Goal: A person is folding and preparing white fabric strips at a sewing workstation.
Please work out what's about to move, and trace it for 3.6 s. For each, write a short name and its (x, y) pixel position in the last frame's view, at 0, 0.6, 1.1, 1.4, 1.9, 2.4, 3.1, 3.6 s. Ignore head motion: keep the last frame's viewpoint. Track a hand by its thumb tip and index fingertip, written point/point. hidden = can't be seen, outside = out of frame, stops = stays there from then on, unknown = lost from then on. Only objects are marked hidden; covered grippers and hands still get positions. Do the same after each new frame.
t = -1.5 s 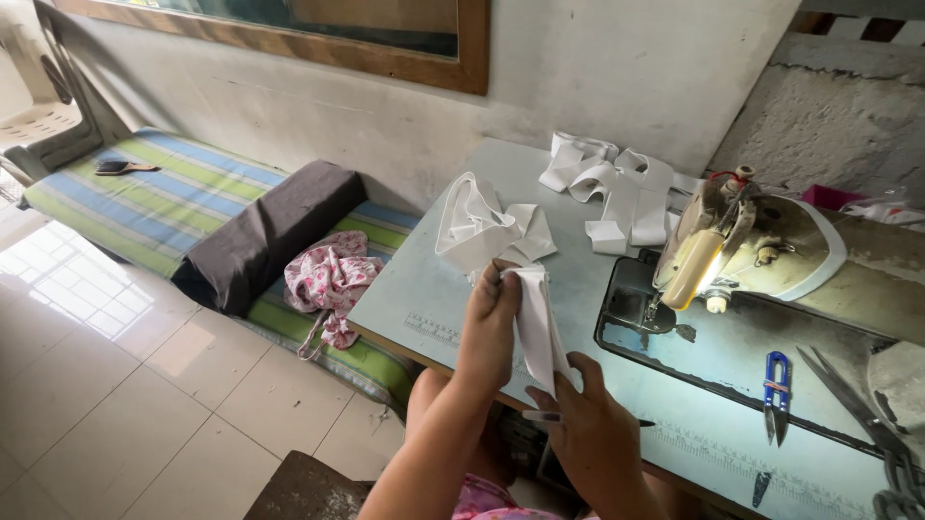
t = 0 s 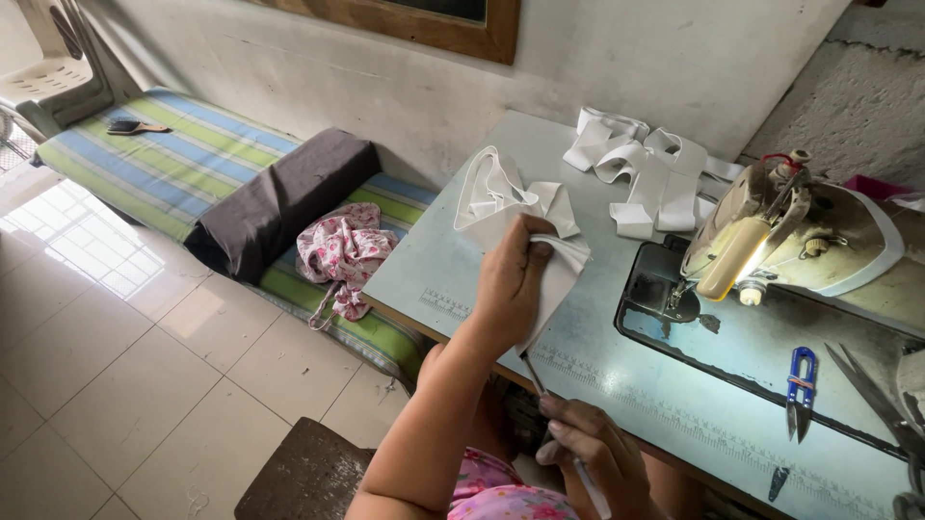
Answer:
folded white fabric piece: (554, 286) (569, 309) (552, 298) (555, 299) (567, 303) (580, 320) (552, 321) (576, 358)
ballpoint pen: (569, 436) (603, 399) (640, 440) (634, 438) (616, 418) (619, 386) (666, 411) (637, 420)
left hand: (540, 242)/(553, 237) (561, 273)/(572, 270) (545, 248)/(555, 250) (549, 250)/(559, 253) (561, 260)/(570, 263) (566, 280)/(579, 276) (555, 263)/(560, 258) (583, 295)/(582, 287)
right hand: (561, 436)/(552, 429) (585, 388)/(590, 385) (642, 447)/(650, 442) (642, 452)/(646, 445) (607, 418)/(609, 408) (605, 380)/(610, 376) (673, 435)/(659, 414) (619, 395)/(611, 382)

